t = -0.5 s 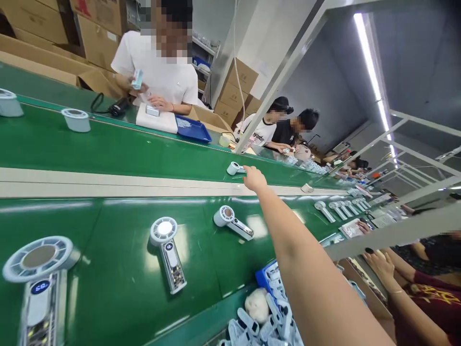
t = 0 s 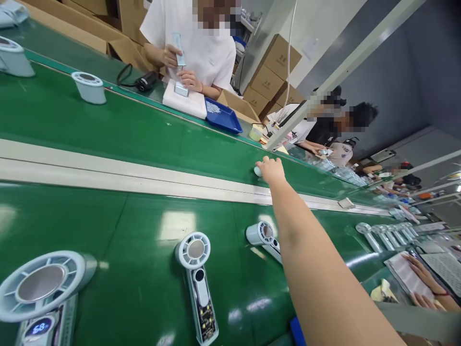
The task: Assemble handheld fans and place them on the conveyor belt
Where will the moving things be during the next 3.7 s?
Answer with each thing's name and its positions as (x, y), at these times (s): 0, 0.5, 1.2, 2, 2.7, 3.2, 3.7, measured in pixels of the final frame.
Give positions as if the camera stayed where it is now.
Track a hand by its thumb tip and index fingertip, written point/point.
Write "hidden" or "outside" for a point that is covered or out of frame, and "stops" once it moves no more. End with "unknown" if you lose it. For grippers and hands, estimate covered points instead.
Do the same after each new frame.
light blue handheld fan: (259, 171) (254, 232) hidden hidden hidden hidden hidden
right hand: (262, 171)/(257, 163) (294, 210)/(280, 206) unknown

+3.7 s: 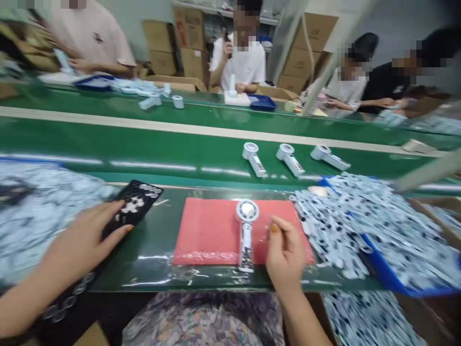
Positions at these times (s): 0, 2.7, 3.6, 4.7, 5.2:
left hand: (129, 223)/(124, 204) (190, 215)/(192, 214) (253, 220)/(252, 226) (250, 224)/(255, 231) (229, 224)/(247, 224)
right hand: (270, 226)/(264, 216) (261, 248)/(270, 222) (250, 257)/(261, 235) stops

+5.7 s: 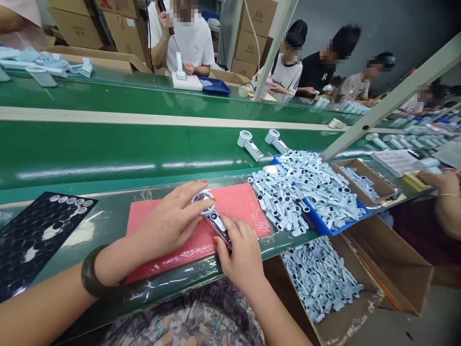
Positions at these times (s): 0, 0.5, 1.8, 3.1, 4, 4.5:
light blue handheld fan: (214, 217) (214, 223) (209, 219) (211, 218) (181, 190) (177, 195)
left hand: (197, 212)/(213, 203) (194, 214)/(214, 206) (195, 215)/(211, 202) (198, 216)/(212, 203) (181, 195)/(192, 190) (174, 190)/(183, 194)
right hand: (220, 235)/(221, 214) (226, 244)/(229, 222) (223, 243)/(221, 228) (224, 243)/(222, 227) (190, 225)/(197, 204) (189, 233)/(187, 210)

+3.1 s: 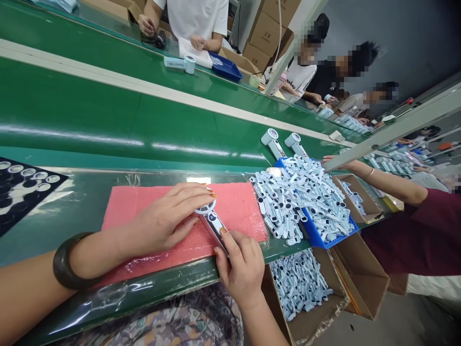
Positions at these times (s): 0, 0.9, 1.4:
light blue handheld fan: (212, 220) (184, 184) (178, 188)
left hand: (195, 215)/(216, 204) (181, 190)/(194, 184) (172, 181)/(181, 187)
right hand: (220, 248)/(221, 231) (186, 226)/(198, 202) (182, 234)/(184, 207)

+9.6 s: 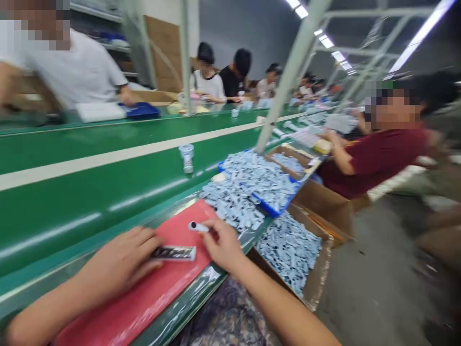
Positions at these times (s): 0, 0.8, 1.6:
light blue handheld fan: (167, 253) (148, 259) (152, 281)
small light blue cover with black oval: (199, 227) (162, 256) (162, 277)
left hand: (159, 264)/(161, 251) (151, 261)/(158, 257) (148, 288)/(162, 273)
right hand: (198, 235)/(195, 230) (158, 258)/(162, 255) (158, 288)/(156, 264)

